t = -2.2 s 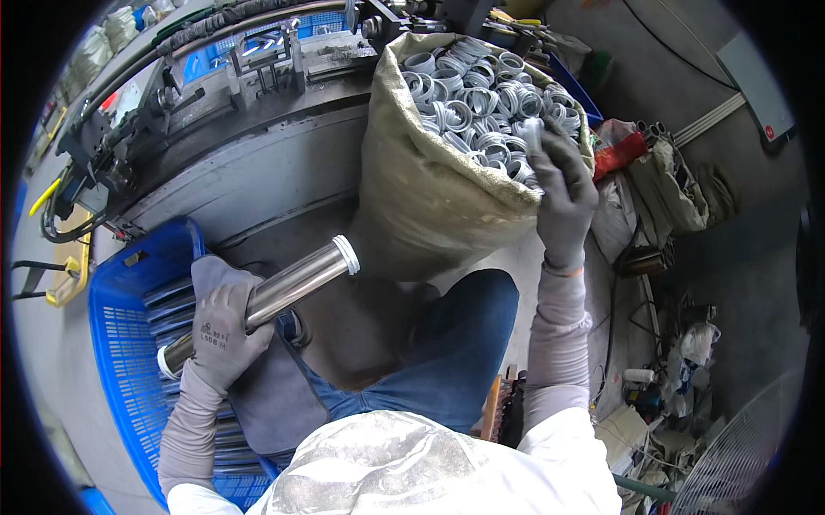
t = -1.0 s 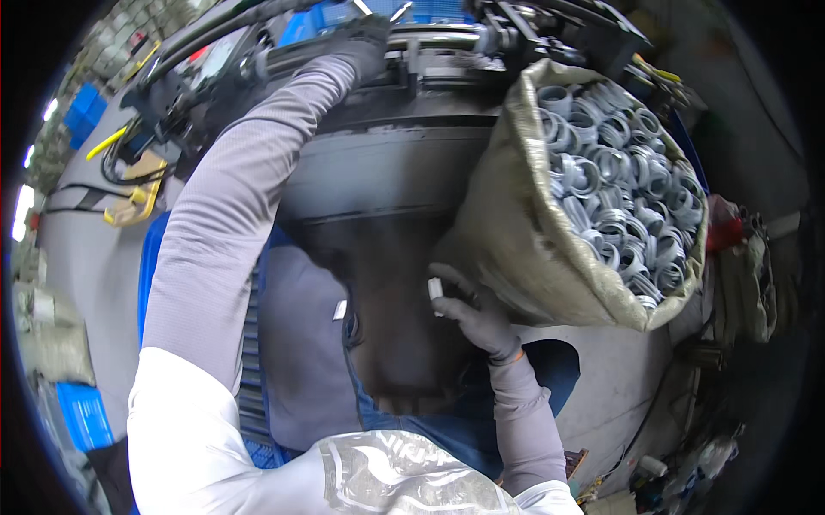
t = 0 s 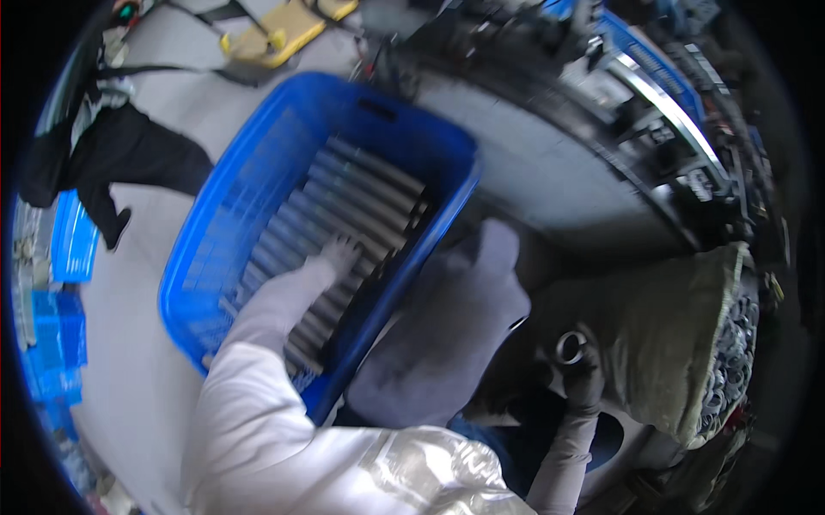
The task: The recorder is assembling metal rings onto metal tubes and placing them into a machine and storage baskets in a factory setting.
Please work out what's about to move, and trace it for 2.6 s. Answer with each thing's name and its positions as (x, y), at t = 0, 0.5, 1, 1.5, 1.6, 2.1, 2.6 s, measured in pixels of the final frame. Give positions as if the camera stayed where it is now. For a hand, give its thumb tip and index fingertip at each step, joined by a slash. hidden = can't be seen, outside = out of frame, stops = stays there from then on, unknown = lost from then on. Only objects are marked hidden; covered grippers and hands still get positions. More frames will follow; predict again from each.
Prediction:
shiny steel tube: hidden (365, 250) (463, 251) (523, 326) (526, 328) (580, 335) (575, 329)
gray threaded ring: (570, 348) (582, 377) (609, 369) (598, 380) (597, 378) (631, 404) (482, 309)
left hand: (393, 262)/(400, 254) (390, 273)/(393, 259) (484, 269)/(523, 230) (543, 361)/(563, 341) (544, 360)/(565, 341) (533, 375)/(560, 343) (557, 333)/(597, 308)
right hand: (598, 367)/(596, 345) (591, 379)/(591, 360) (634, 366)/(617, 340) (621, 373)/(607, 351) (616, 370)/(606, 349) (641, 390)/(648, 373) (714, 436)/(735, 426)

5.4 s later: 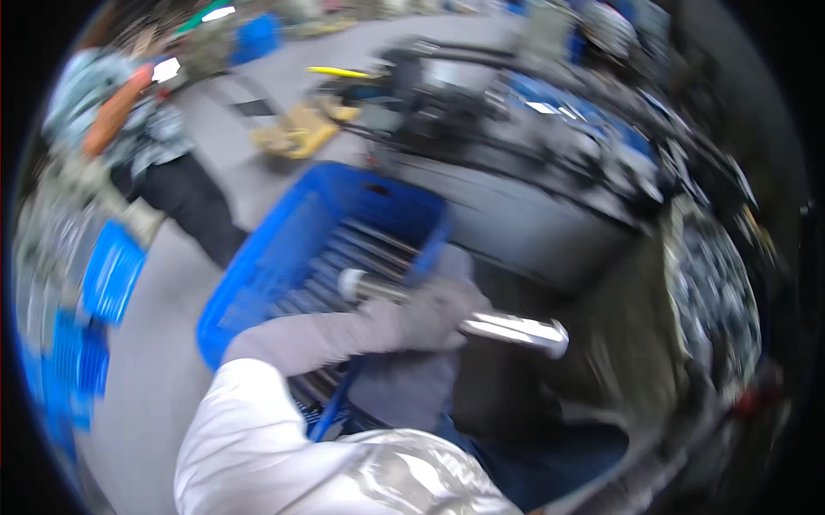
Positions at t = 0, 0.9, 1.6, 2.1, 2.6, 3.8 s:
shiny steel tube: (451, 315) (553, 124) (609, 125) stops
shiny steel tube: hidden hidden hidden (317, 333) (346, 293) (484, 304)
gray threaded ring: (351, 285) (472, 106) hidden hidden hidden hidden
gray threaded ring: (556, 339) (666, 174) hidden hidden hidden hidden
gray threaded ring: hidden (585, 332) (599, 355) (589, 345) (553, 342) (571, 350)
left hand: (458, 335)/(473, 315) (568, 142)/(581, 117) (511, 207)/(524, 185) (333, 348)/(342, 338) (351, 304)/(353, 290) (502, 381)/(521, 345)
right hand: (699, 366)/(708, 335) (606, 329)/(589, 307) (621, 353)/(600, 337) (608, 342)/(592, 334) (550, 340)/(555, 328) (578, 339)/(572, 321)

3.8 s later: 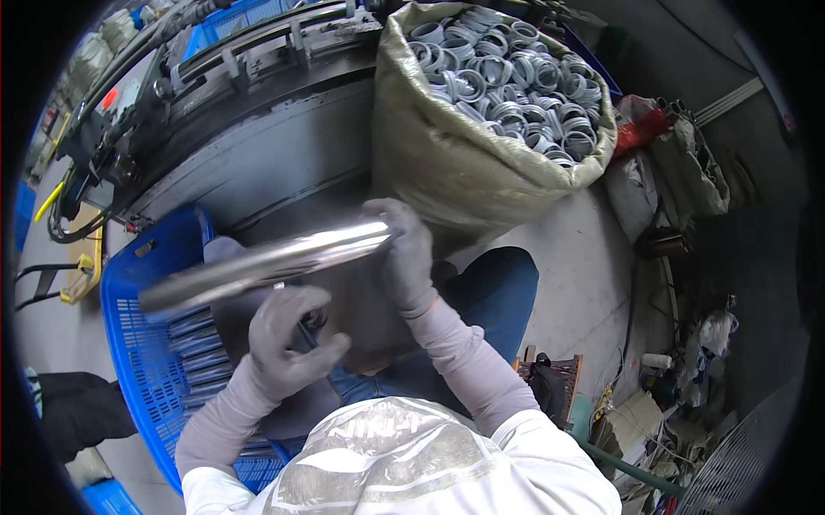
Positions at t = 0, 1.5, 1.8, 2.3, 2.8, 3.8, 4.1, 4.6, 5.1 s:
shiny steel tube: (268, 265) (268, 285) (271, 285) (276, 281) (264, 297) (220, 64) (263, 18) (240, 40) (240, 40)
gray threaded ring: (392, 233) (183, 341) (183, 340) (185, 334) (177, 361) (117, 154) hidden hidden hidden
gray threaded ring: hidden (394, 234) (395, 234) (393, 236) (359, 232) (347, 4) outside hidden hidden
gray threaded ring: hidden hidden hidden hidden hidden (384, 233) (384, 223) (413, 210) (414, 220)
left hand: (338, 324)/(321, 279) (306, 299)/(288, 278) (306, 301)/(290, 277) (311, 304)/(296, 272) (277, 313)/(265, 269) (251, 93)/(249, 50) (275, 30)/(274, 7) (231, 160)/(227, 139) (244, 392)/(241, 384)
right hand: (387, 219)/(371, 205) (393, 219)/(374, 209) (394, 217)/(373, 212) (389, 215)/(370, 213) (469, 81)/(478, 52) (395, 236)/(377, 232) (390, 218)/(371, 219) (432, 185)/(395, 195) (413, 209)/(413, 194)

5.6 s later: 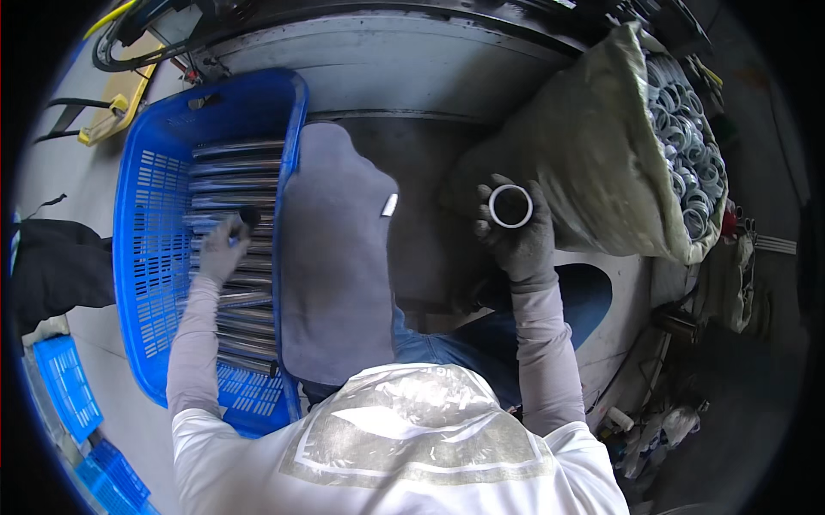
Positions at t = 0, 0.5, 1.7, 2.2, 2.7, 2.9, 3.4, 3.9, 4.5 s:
shiny steel tube: (235, 229) (379, 232) (228, 31) (410, 213) (412, 217) (406, 219) (381, 211) (380, 212) (400, 116)
gray threaded ring: (511, 206) (492, 212) (380, 203) (245, 247) (246, 245) (242, 244) (223, 261) (221, 250) (208, 156)
gray threaded ring: hidden hidden hidden (633, 182) (528, 207) (527, 209) (508, 192) (512, 200) (546, 122)
left hand: (244, 246)/(233, 217) (423, 256)/(447, 190) (308, 91)/outside (409, 239)/(426, 181) (413, 240)/(428, 188) (413, 243)/(427, 189) (378, 241)/(390, 180) (387, 240)/(395, 184) (410, 141)/(420, 89)
right hand: (534, 185)/(495, 176) (513, 199)/(491, 184) (680, 125)/(697, 114) (685, 204)/(674, 151) (565, 192)/(526, 170) (558, 191)/(525, 174) (645, 160)/(649, 139) (642, 123)/(645, 125) (700, 199)/(694, 181)

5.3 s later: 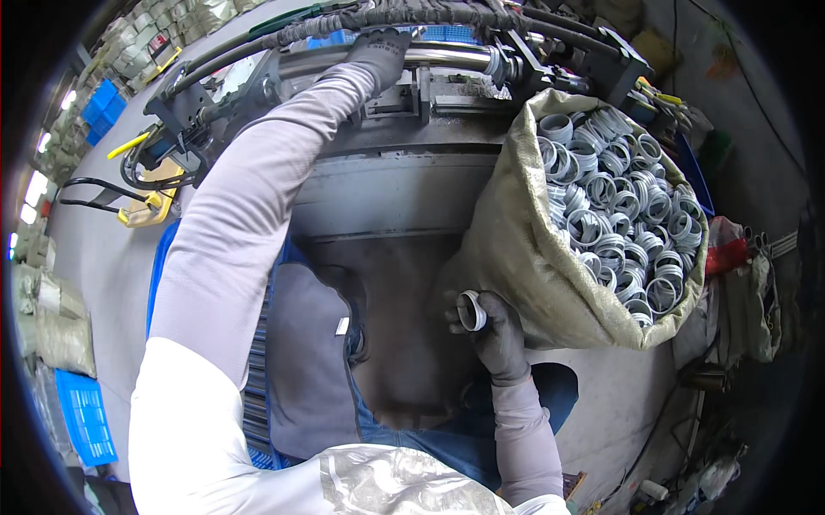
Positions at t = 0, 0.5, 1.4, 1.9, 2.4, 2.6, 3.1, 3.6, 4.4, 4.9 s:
shiny steel tube: hidden hidden hidden (244, 410) (251, 377) (223, 312) (314, 344) (312, 349) (195, 266) (333, 336)
gray threaded ring: (470, 310) (471, 318) (464, 317) (484, 296) (448, 328) (433, 332) (420, 324) (415, 342) (327, 327) (230, 359)
left hand: (396, 66)/(401, 41) (339, 14)/outside (190, 159)/(194, 144) (246, 399)/(245, 387) (272, 374)/(267, 362) (241, 328)/(231, 307) (370, 357)/(360, 329) (377, 363)/(370, 334) (184, 268)/(181, 223) (339, 352)/(344, 311)
right hand: (483, 297)/(460, 302) (478, 308)/(462, 308) (461, 323)/(458, 313) (477, 297)/(487, 276) (461, 302)/(427, 303) (453, 307)/(416, 308) (426, 316)/(424, 302) (422, 321)/(405, 315) (607, 277)/(620, 254) (674, 279)/(678, 271)

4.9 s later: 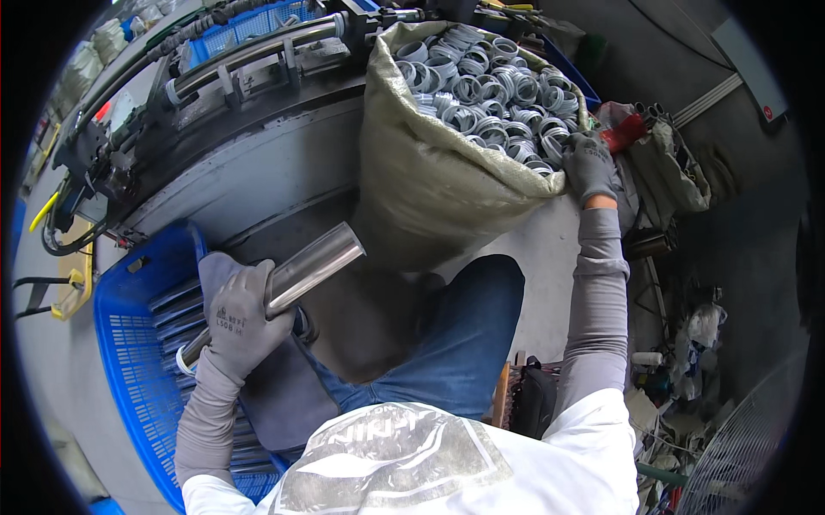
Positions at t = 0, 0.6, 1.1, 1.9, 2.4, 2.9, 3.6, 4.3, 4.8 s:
shiny steel tube: (268, 296) (272, 300) (274, 301) (259, 307) (259, 308) (238, 291) (254, 48) (256, 44) hidden
gray threaded ring: (186, 359) (183, 359) (183, 362) (177, 376) (176, 378) (165, 369) hidden hidden hidden
gray threaded ring: hidden (500, 149) (372, 245) (338, 244) (339, 242) (321, 211) (349, 27) hidden hidden
gray threaded ring: hidden hidden hidden hidden hidden (517, 93) (381, 219) (403, 216) (365, 236)
left hand: (280, 311)/(270, 267) (284, 318)/(272, 268) (295, 320)/(278, 281) (268, 325)/(255, 284) (270, 325)/(254, 284) (252, 306)/(232, 254) (266, 53)/(268, 29) (186, 353)/(178, 340) (231, 366)/(223, 350)
right hand: (567, 145)/(569, 139) (499, 157)/(493, 141) (365, 229)/(348, 220) (541, 127)/(539, 109) (531, 168)/(522, 161) (522, 94)/(509, 69) (371, 218)/(364, 204) (412, 190)/(381, 203) (372, 204)/(344, 217)

